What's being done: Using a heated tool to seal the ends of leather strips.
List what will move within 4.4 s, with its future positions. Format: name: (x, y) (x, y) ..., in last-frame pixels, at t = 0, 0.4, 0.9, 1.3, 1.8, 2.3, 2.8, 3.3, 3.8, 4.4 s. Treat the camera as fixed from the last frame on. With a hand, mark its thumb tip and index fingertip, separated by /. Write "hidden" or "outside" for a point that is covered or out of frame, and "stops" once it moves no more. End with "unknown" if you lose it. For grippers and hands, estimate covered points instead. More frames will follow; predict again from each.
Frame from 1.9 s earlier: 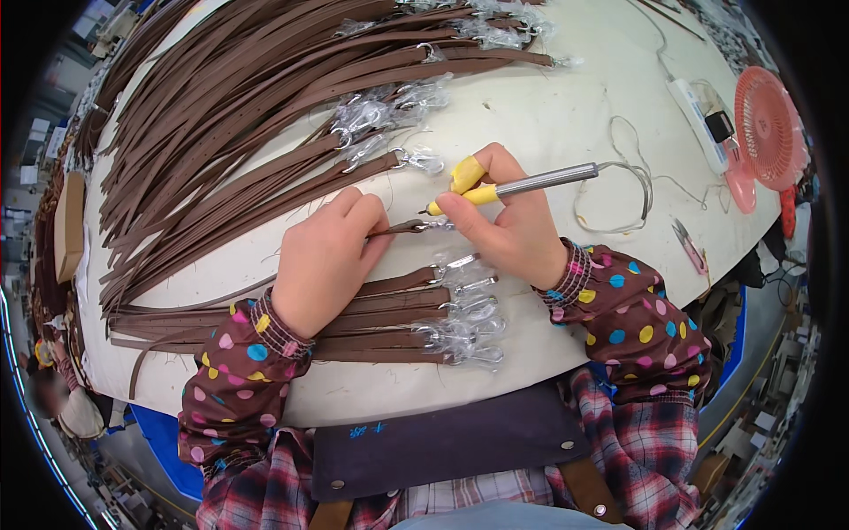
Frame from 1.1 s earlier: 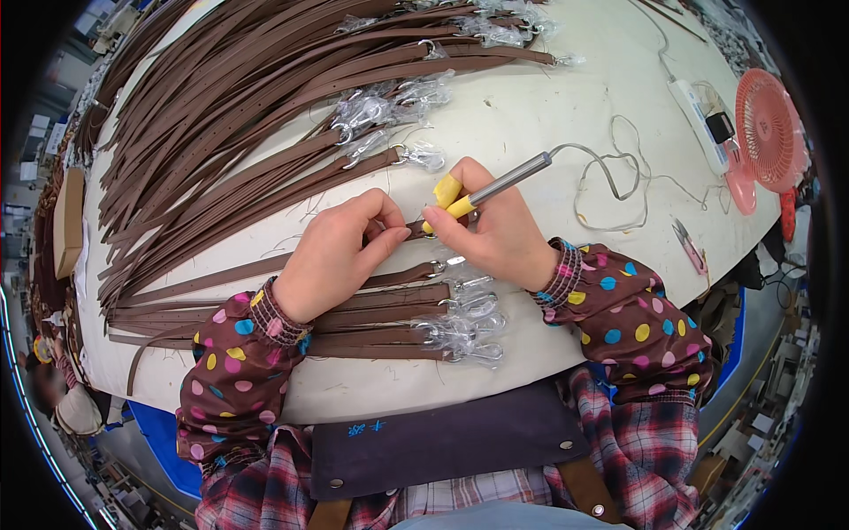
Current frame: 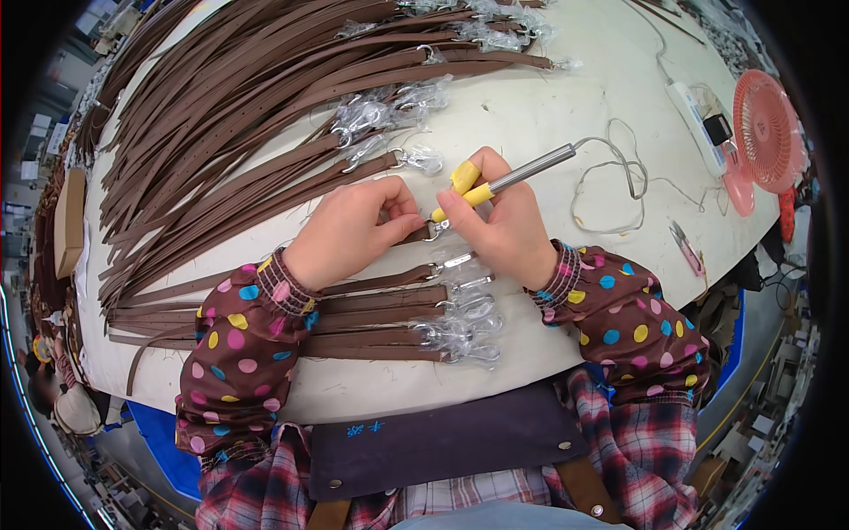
yellow and silver heated sealing tool: (501, 183) (484, 189) (481, 189) (480, 189) (485, 191) (463, 252) (479, 216) (468, 218) (474, 174) (469, 189)
brown leather strap with metal clasp: (245, 272) (246, 270) (246, 269) (246, 269) (246, 270) (245, 290) (356, 279) stops
brown leather strap with metal clasp: (279, 205) (279, 205) (279, 205) (279, 205) (279, 205) (279, 205) (256, 224) (258, 264) stops
left hand: (416, 226)/(400, 216) (398, 211)/(386, 216) (397, 209)/(388, 215) unknown
right hand: (439, 198)/(460, 186) (423, 210)/(447, 194) (422, 211)/(448, 195) (421, 212)/(448, 194) (422, 210)/(446, 197) (432, 250)/(429, 233) (444, 212)/(441, 193) (438, 226)/(430, 194) (417, 209)/(423, 191) (412, 218)/(437, 198)

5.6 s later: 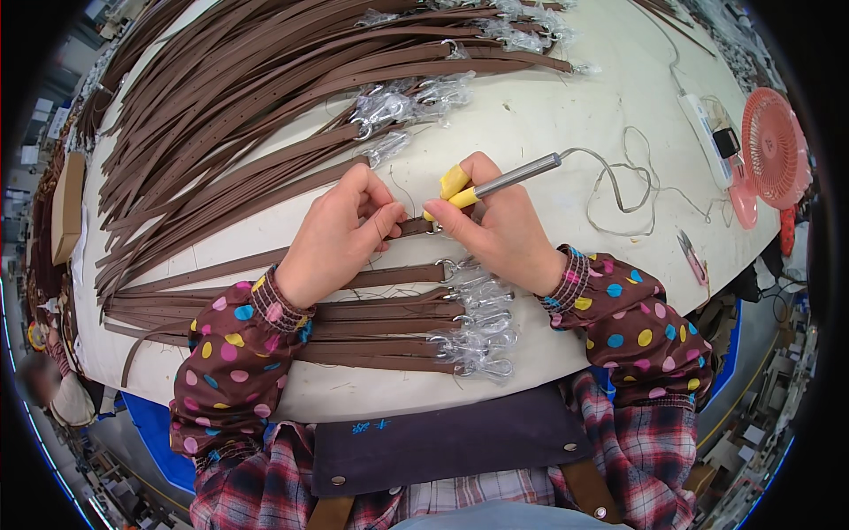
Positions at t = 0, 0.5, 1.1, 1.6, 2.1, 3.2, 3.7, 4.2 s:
yellow and silver heated sealing tool: (490, 187) (486, 186) (486, 186) (523, 190) (530, 185) (499, 196) stops
left hand: (403, 206)/(385, 209) (401, 204)/(384, 207) (400, 204)/(385, 207) (397, 239)/(382, 223) (421, 246)/(417, 223) (412, 211)/(400, 213) unknown
right hand: (430, 208)/(455, 191) (427, 207)/(454, 192) (429, 208)/(455, 193) (452, 200)/(473, 179) (467, 193)/(486, 180) (439, 215)/(465, 198) (440, 216)/(462, 202) (439, 211)/(465, 193)

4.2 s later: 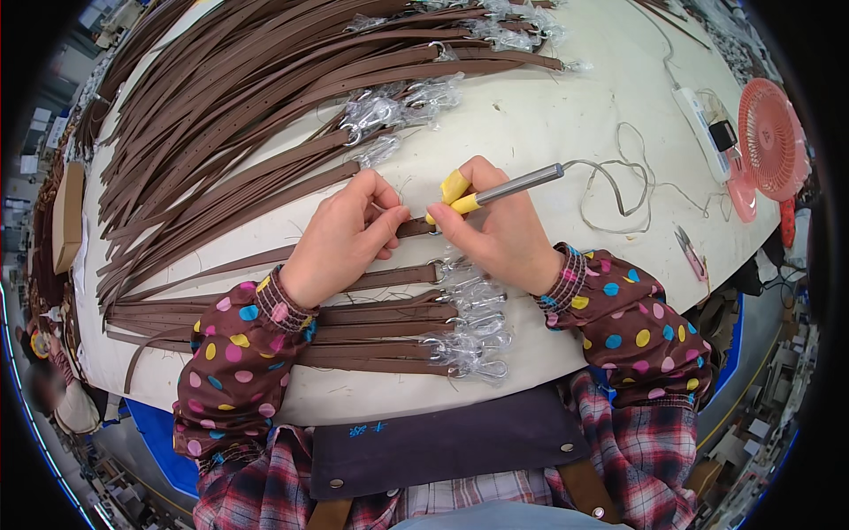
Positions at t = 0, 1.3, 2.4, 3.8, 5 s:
yellow and silver heated sealing tool: (492, 193) (493, 193) (510, 199) (473, 204) (540, 182)
left hand: (402, 211)/(391, 214) (401, 201)/(390, 204) (399, 193)/(391, 198) (395, 190)/(393, 192) (424, 223)/(412, 216)
right hand: (430, 214)/(456, 195) (435, 207)/(454, 195) (451, 202)/(446, 187) (427, 211)/(436, 192) (481, 184)/(463, 163)

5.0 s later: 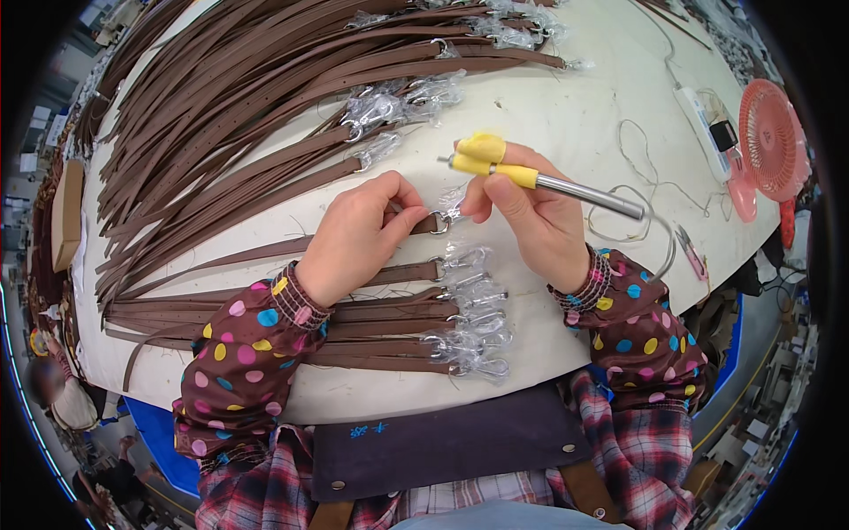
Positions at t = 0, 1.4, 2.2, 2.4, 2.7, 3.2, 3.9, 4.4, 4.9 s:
yellow and silver heated sealing tool: (541, 180) (496, 196) (494, 196) (495, 196) (497, 196) (495, 197) (470, 220) (467, 217) (485, 211)
brown leather strap with metal clasp: (276, 248) (269, 252) (269, 251) (269, 251) (269, 251) (268, 251) (269, 250) (258, 255) (377, 264)
brown leather strap with metal clasp: (263, 201) (263, 201) (263, 201) (263, 201) (263, 201) (263, 201) (263, 201) (263, 201) (224, 227)
right hand: (481, 182)/(463, 161) (439, 215)/(460, 194) (439, 215)/(459, 195) (439, 215)/(459, 195) (439, 215)/(460, 195) (438, 214)/(458, 195) (450, 229)/(445, 200) (443, 231)/(439, 203) (453, 205)/(452, 192)

